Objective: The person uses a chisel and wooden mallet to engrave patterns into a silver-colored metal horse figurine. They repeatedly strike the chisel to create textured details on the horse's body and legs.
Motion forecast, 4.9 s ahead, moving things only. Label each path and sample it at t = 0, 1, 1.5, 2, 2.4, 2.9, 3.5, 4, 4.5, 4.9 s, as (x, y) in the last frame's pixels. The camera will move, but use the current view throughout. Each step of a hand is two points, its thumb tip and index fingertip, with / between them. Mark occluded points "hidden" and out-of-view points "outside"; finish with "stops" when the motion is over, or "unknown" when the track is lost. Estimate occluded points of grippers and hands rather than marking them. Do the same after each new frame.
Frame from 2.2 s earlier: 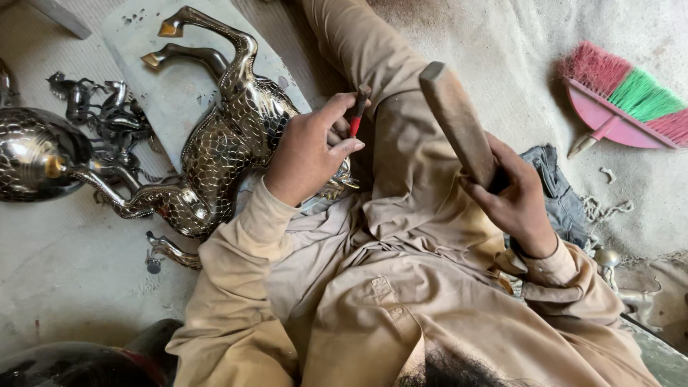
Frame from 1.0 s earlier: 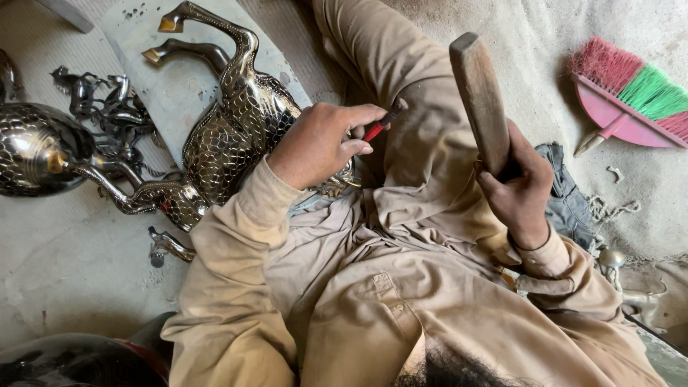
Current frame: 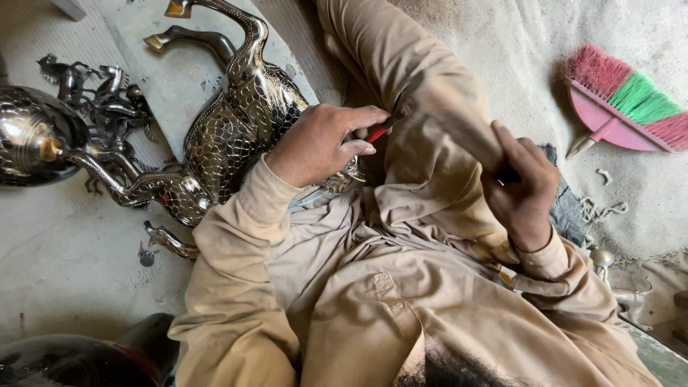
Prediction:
small chisel with red band: (383, 128) (366, 124) (356, 126) (341, 133) (337, 118) (340, 118) (344, 121) stops
wooden mallet stick: (468, 129) (472, 95) (460, 115) (452, 109) (454, 91) (473, 84) (459, 55) (468, 77) (452, 66) (467, 75)
left hand: (374, 149)/(389, 116) (369, 147)/(367, 113) (361, 146)/(357, 117) (355, 143)/(342, 124) (352, 139)/(343, 100) (353, 140)/(345, 113) (357, 141)/(349, 116) (362, 142)/(352, 118) stops
right hand: (490, 166)/(497, 127) (501, 143)/(501, 98) (489, 126)/(471, 103) (499, 127)/(485, 87) (492, 109)/(481, 70) (484, 82)/(453, 55) (503, 78)/(473, 30) (488, 79)/(461, 54) (486, 87)/(457, 46) (490, 82)/(461, 45)

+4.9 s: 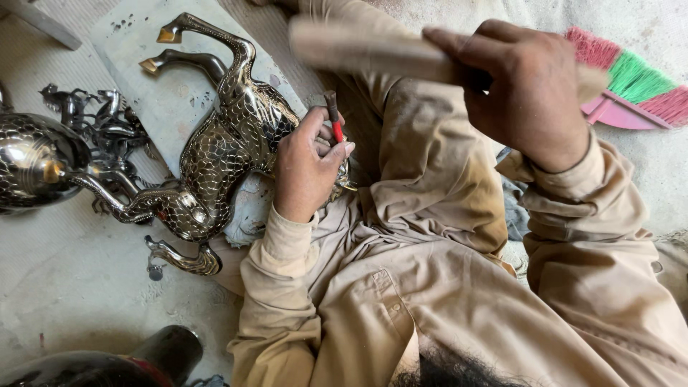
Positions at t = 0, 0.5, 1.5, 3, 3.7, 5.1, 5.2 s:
small chisel with red band: (335, 120) (341, 122) (359, 129) (367, 142) (384, 149) (347, 121) (347, 121)
wooden mallet stick: (441, 61) (436, 56) (463, 94) (460, 131) (463, 148) (456, 92) (451, 87)
left hand: (351, 145)/(338, 120) (353, 147)/(344, 123) (366, 154)/(364, 122) (367, 161)/(365, 125) (376, 167)/(391, 139) (356, 144)/(352, 110) (356, 145)/(351, 109)
right hand: (465, 66)/(429, 32) (472, 81)/(441, 43) (478, 135)/(484, 83) (489, 154)/(475, 117) (482, 175)/(487, 140) (483, 102)/(468, 71) (476, 101)/(464, 71)

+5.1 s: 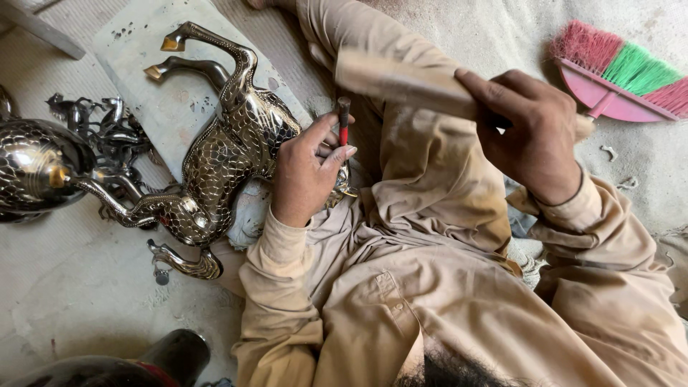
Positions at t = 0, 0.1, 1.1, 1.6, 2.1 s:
wooden mallet stick: (451, 95) (447, 89) (439, 80) (437, 83) (432, 88)
right hand: (480, 104)/(463, 73) (472, 103)/(459, 74) (473, 85)/(456, 56) (464, 101)/(446, 69) (466, 103)/(442, 69)

